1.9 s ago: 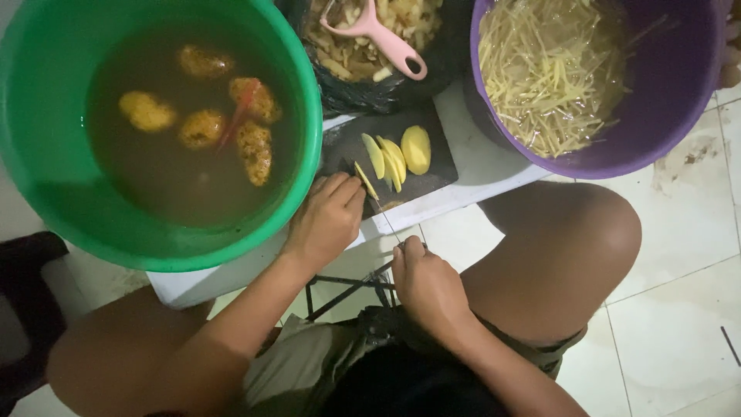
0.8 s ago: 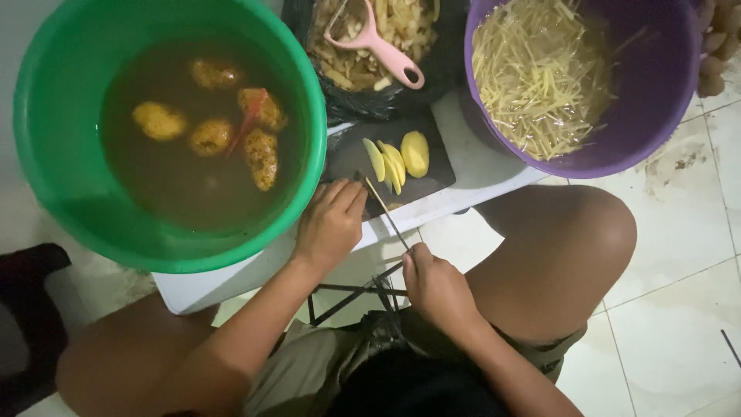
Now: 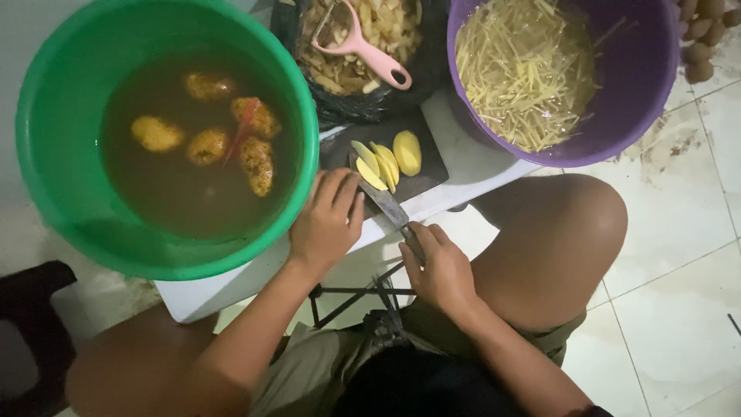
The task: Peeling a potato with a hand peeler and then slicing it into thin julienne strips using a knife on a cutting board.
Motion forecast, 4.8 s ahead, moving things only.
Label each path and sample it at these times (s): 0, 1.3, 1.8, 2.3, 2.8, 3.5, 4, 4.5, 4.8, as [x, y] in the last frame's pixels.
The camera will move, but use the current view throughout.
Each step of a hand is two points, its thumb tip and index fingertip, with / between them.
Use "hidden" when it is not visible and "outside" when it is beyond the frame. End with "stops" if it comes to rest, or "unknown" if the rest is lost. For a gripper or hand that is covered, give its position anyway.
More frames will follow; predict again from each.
kitchen knife: [394, 212] [434, 188] [435, 188] [432, 190] [408, 202] [378, 228] [395, 213] [404, 201] [402, 200]
peeled potato wedge: [388, 161] [388, 161] [388, 161] [377, 151] [365, 140] [329, 122] [337, 123] [362, 147] [366, 164]
pile of potato slices: [373, 167] [385, 173] [388, 173] [392, 178] [378, 183] [378, 183] [384, 172] [390, 158] [389, 157]
left hand: [363, 192]/[359, 173] [387, 182]/[385, 150] [393, 177]/[387, 150] [380, 173]/[392, 158] [353, 152]/[366, 139] [323, 137]/[334, 126] [331, 141]/[338, 131] [361, 166]/[359, 158] [368, 185]/[361, 183]
right hand: [404, 246]/[410, 227] [438, 229]/[433, 219] [440, 229]/[436, 219] [436, 231]/[431, 219] [424, 243]/[418, 237] [406, 262]/[401, 255] [418, 248]/[415, 240] [418, 236]/[418, 229] [420, 239]/[413, 231]

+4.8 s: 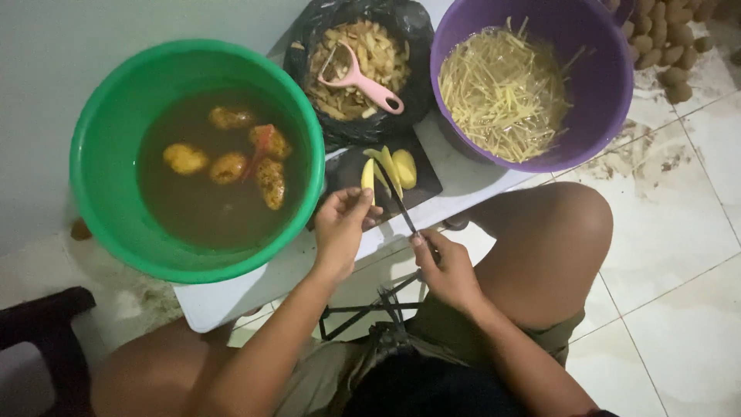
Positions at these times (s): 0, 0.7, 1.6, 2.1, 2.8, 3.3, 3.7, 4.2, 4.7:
kitchen knife: [402, 208] [382, 221] [385, 225] [387, 222] [382, 223] [380, 222] [379, 220] [395, 220] [381, 225]
peeled potato wedge: [368, 180] [351, 192] [361, 186] stops
left hand: [370, 195]/[364, 195] [355, 206]/[344, 197] [362, 202]/[362, 197] [350, 204]/[370, 194] [356, 206]/[369, 199] [354, 209]/[369, 199] [357, 210]/[367, 200] [363, 204]/[368, 199] [365, 203]/[367, 200]
right hand: [420, 242]/[414, 238] [402, 253]/[399, 252] [401, 262]/[398, 264] [403, 255]/[400, 256] [398, 259]/[400, 265] [394, 259]/[401, 267] [390, 250]/[396, 260] [409, 258]/[413, 266] [396, 262]/[403, 272]

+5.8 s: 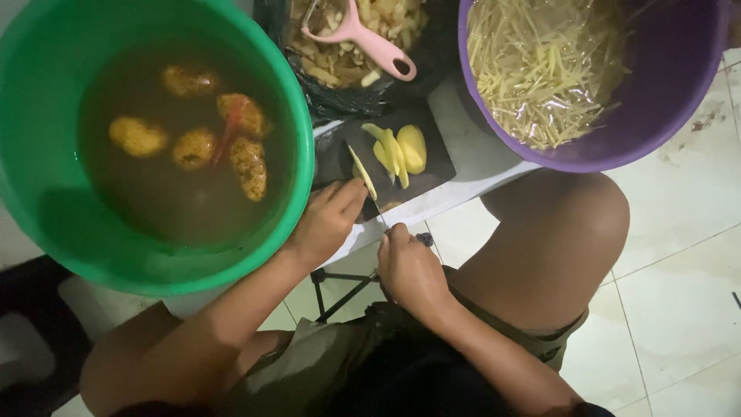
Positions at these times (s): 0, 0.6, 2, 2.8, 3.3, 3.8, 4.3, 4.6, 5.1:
kitchen knife: [375, 205] [393, 211] [376, 209] [385, 214] [382, 214] [379, 211] [381, 211] [387, 208] [399, 211]
left hand: [359, 197]/[366, 188] [358, 193]/[365, 187] [355, 196]/[364, 187] [354, 194]/[363, 186] [354, 194]/[361, 186] [353, 194]/[359, 188] [351, 196]/[358, 184] [355, 199]/[359, 187] [368, 212]/[371, 184]
right hand: [385, 240]/[395, 245] [407, 254]/[412, 264] [389, 246]/[398, 252] [404, 256]/[406, 262] [398, 256]/[408, 263] [397, 252]/[407, 258] [395, 249]/[407, 255] [399, 245]/[405, 242] [403, 249]/[411, 233]

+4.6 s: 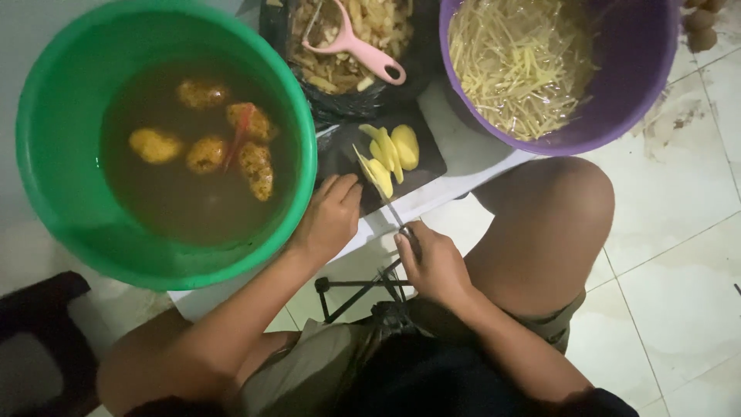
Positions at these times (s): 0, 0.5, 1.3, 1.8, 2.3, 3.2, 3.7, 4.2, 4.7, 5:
kitchen knife: [387, 204] [398, 206] [440, 217] [467, 187] [471, 186] [477, 188] [480, 191] [482, 192] [462, 199] [379, 217]
peeled potato half: [405, 147] [405, 147] [405, 147] [405, 147] [405, 147] [405, 147] [405, 147] [418, 152] [365, 206] [334, 187]
pile of potato slices: [381, 160] [383, 157] [387, 168] [400, 166] [403, 170] [408, 172] [405, 184] [400, 200] [395, 219] [395, 219]
left hand: [357, 197]/[361, 186] [369, 206]/[372, 180] [379, 216]/[374, 175] [390, 164]/[402, 125] [382, 165]/[395, 161] [407, 181]/[400, 154] [422, 182]/[420, 143] [417, 184]/[436, 130] [380, 224]/[368, 188] [338, 200]/[322, 176]
right hand: [400, 237]/[405, 236] [403, 240]/[410, 226] [468, 267]/[471, 248] [480, 235]/[478, 222] [486, 237]/[482, 224] [492, 240]/[488, 224] [497, 242]/[489, 229] [497, 243]/[491, 230] [478, 237]/[464, 221] [406, 253]/[401, 248]

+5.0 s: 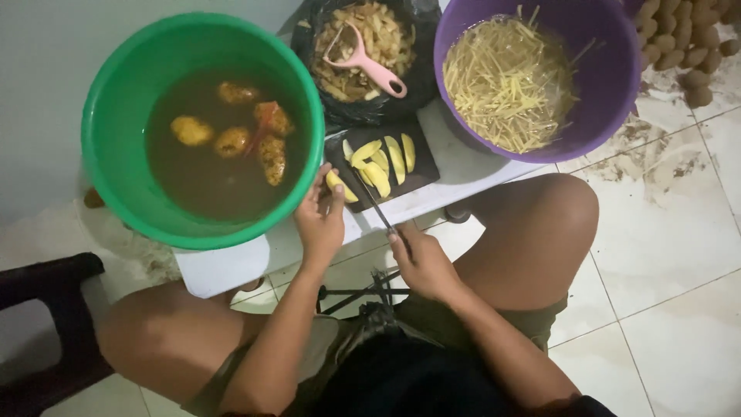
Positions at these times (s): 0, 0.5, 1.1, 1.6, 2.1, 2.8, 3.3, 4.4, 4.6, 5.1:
kitchen knife: [375, 206] [380, 199] [387, 201] [396, 223] [540, 152] [586, 89] [595, 42] [411, 206] [396, 222] [400, 217]
purple plastic bucket: [537, 66] [537, 66] [537, 66] [537, 66] [537, 66] [538, 48] [537, 17] [513, 48] stops
peeled potato half: [339, 185] [340, 189] [343, 169] [350, 193] [315, 234] [244, 240] [239, 246] [342, 193] [356, 194] [366, 194]
left hand: [340, 189]/[329, 168] [339, 190]/[325, 171] [340, 168]/[333, 139] [344, 195]/[337, 167] [303, 209]/[321, 213] [221, 224]/[239, 229] [215, 229]/[234, 234] [343, 193]/[338, 188] [358, 193]/[346, 181] [372, 204]/[362, 181]
right hand: [396, 238]/[393, 238] [396, 227]/[395, 225] [399, 232]/[400, 231] [409, 256]/[409, 252] [505, 202]/[530, 211] [555, 136]/[576, 126] [565, 91]/[582, 73] [426, 242]/[431, 235] [416, 248]/[419, 246] [416, 248]/[416, 247]

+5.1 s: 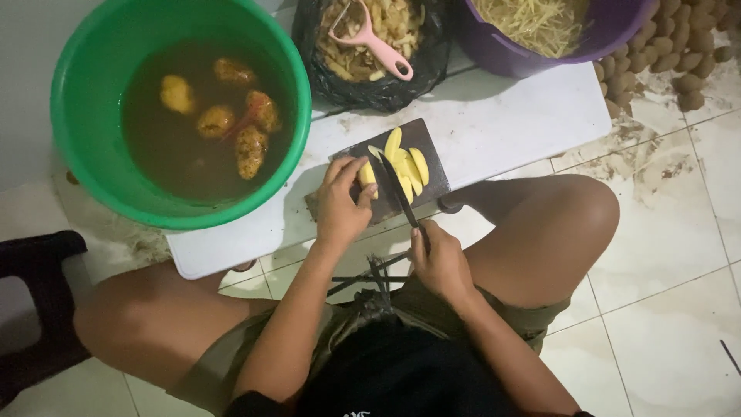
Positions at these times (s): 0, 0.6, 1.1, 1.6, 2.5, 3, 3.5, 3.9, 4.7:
kitchen knife: [402, 199] [384, 207] [384, 208] [389, 206] [386, 209] [384, 208] [396, 209] [385, 210] [384, 208]
left hand: [374, 185]/[364, 161] [372, 192]/[363, 174] [366, 188]/[374, 182] [365, 186]/[376, 180] [368, 184]/[374, 180] stops
right hand: [417, 232]/[417, 230] [396, 244]/[398, 235] [396, 245]/[399, 237] [402, 241]/[400, 233] [396, 244]/[399, 237] [393, 239]/[395, 238] [410, 243]/[411, 252] [399, 250]/[403, 247] [394, 248]/[403, 250]

